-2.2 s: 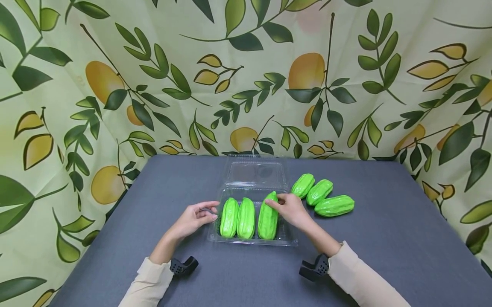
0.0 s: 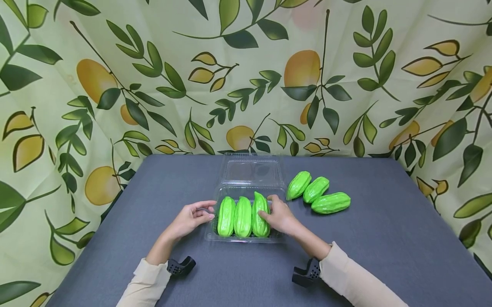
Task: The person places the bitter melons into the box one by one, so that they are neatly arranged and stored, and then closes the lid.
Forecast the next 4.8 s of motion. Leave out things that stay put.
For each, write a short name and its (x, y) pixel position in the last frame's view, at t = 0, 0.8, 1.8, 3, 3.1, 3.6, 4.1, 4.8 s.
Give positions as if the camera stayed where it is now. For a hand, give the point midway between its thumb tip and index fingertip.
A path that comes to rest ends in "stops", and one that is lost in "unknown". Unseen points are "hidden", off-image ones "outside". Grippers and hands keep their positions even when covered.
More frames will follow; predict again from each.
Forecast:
right hand: (266, 208) (271, 208) (294, 203) (323, 193) (325, 192) (333, 189) (336, 190) (335, 193)

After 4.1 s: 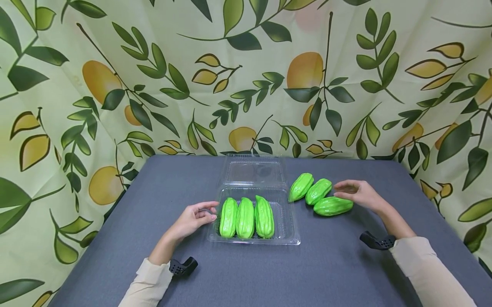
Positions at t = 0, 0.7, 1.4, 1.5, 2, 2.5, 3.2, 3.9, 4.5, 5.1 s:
green bitter melon: (334, 206) (333, 206) (335, 210) (336, 211) (336, 212) (335, 211) (331, 211) (326, 210) (320, 209) (310, 210)
right hand: (339, 192) (338, 195) (339, 203) (339, 206) (339, 209) (338, 209) (334, 207) (330, 205) (324, 203) (315, 204)

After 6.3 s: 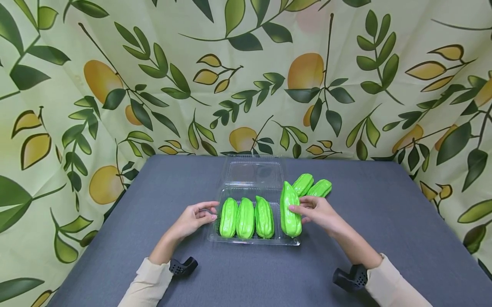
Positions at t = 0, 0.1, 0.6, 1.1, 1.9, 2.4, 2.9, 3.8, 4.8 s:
green bitter melon: (290, 211) (289, 211) (285, 210) (284, 211) (281, 215) stops
right hand: (297, 206) (295, 206) (290, 206) (285, 200) (284, 207) (282, 209) (288, 205) (311, 193) (333, 193)

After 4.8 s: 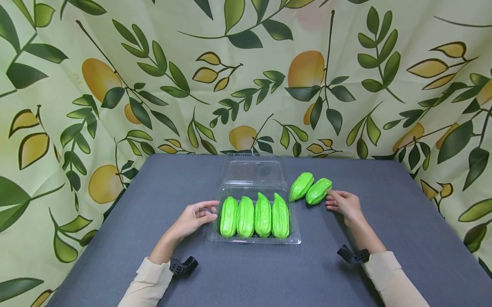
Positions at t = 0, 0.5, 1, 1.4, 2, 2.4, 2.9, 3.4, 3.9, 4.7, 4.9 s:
green bitter melon: (318, 191) (318, 192) (317, 191) (316, 191) (320, 192) (321, 193) (321, 192) (316, 193) (309, 195) (296, 200) (293, 201)
right hand: (333, 192) (331, 191) (327, 190) (325, 192) (328, 191) (331, 192) (331, 192) (326, 192) (317, 193) (303, 197) (300, 197)

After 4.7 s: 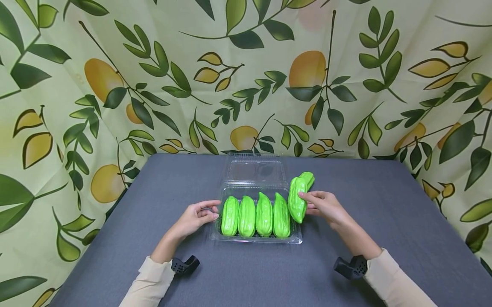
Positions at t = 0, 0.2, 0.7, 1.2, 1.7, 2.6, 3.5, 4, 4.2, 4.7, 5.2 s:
green bitter melon: (298, 200) (294, 200) (288, 202) (280, 206) (273, 210) stops
right hand: (304, 197) (301, 197) (295, 198) (286, 202) (278, 205) (279, 203) (296, 192) (305, 187) (307, 185) (312, 184) (312, 186)

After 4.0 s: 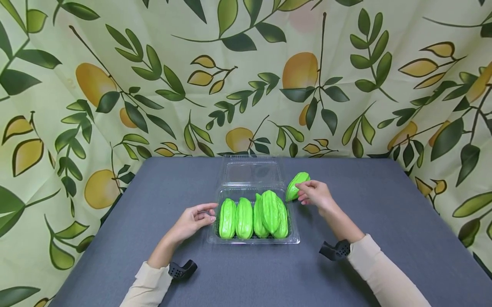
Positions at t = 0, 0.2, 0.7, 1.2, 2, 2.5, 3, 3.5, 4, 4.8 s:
green bitter melon: (297, 186) (297, 186) (297, 186) (297, 186) (297, 186) (297, 187) (297, 187) (300, 186) (310, 186) (324, 187)
clear plastic clamshell box: (253, 205) (253, 205) (253, 205) (253, 205) (253, 205) (253, 205) (253, 205) (253, 205) (258, 204) (271, 203)
left hand: (216, 214) (216, 215) (216, 214) (217, 215) (216, 214) (216, 214) (216, 215) (217, 214) (223, 215) (235, 214)
right hand: (301, 187) (303, 186) (307, 184) (308, 186) (305, 185) (304, 186) (303, 187) (307, 187) (315, 188) (329, 187)

